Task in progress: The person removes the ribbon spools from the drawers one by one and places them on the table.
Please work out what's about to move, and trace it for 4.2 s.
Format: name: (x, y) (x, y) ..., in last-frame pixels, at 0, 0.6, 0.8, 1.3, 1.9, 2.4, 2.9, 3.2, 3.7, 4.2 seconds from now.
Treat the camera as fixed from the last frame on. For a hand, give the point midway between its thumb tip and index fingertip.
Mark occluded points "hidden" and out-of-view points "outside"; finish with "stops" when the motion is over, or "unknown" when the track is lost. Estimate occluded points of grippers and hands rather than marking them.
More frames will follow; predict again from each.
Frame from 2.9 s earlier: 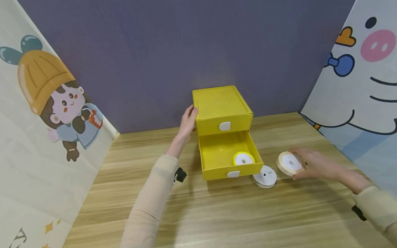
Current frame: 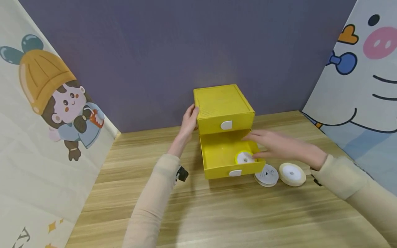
yellow ribbon spool: (245, 159) (245, 159) (242, 158) (237, 156) (236, 155) (244, 142) (263, 141) (273, 143) (293, 152) (309, 161)
right hand: (251, 150) (244, 155) (243, 155) (237, 156) (236, 156) (245, 144) (264, 142) (274, 145) (294, 154) (309, 163)

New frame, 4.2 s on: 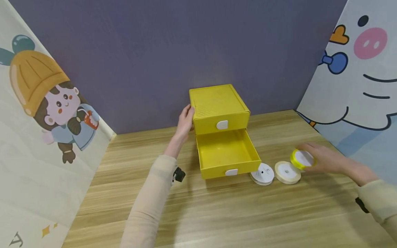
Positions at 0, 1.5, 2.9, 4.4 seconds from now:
yellow ribbon spool: (303, 159) (307, 168) stops
right hand: (303, 161) (309, 172) (243, 180) (229, 167)

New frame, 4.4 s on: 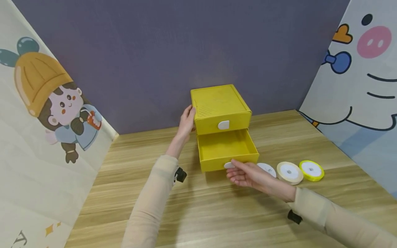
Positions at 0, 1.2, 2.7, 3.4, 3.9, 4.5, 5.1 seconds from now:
yellow drawer with white handle: (228, 152) (224, 144) (222, 139) stops
yellow drawer with white handle: hidden hidden (218, 152) (222, 151) (222, 153) (223, 154) (224, 158)
right hand: (231, 168) (225, 149) (226, 146) (224, 154) (224, 156) (224, 161) (226, 168)

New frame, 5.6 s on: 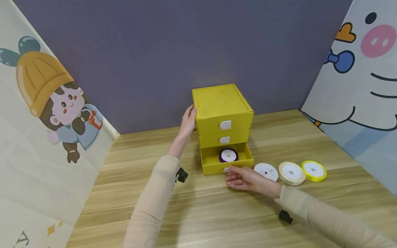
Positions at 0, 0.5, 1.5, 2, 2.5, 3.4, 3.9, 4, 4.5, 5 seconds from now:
purple ribbon spool: (228, 156) (228, 156) (228, 156) (228, 156) (230, 167) (231, 163) (239, 158) (242, 157) (265, 164) (278, 183)
right hand: (228, 171) (229, 176) (229, 184) (233, 190) (230, 165) (232, 165) (240, 158) (243, 157) (263, 165) (278, 185)

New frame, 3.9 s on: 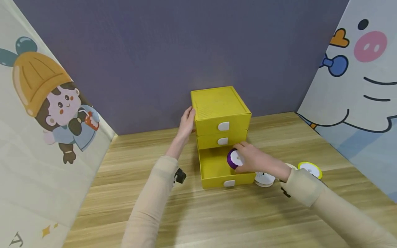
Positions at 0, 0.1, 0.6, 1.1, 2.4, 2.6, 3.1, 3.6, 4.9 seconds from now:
purple ribbon spool: (236, 158) (240, 158) (263, 165) (275, 184) (275, 199) stops
right hand: (237, 160) (241, 158) (261, 166) (275, 186) (274, 202) (274, 201) (274, 202) (246, 201) (229, 179)

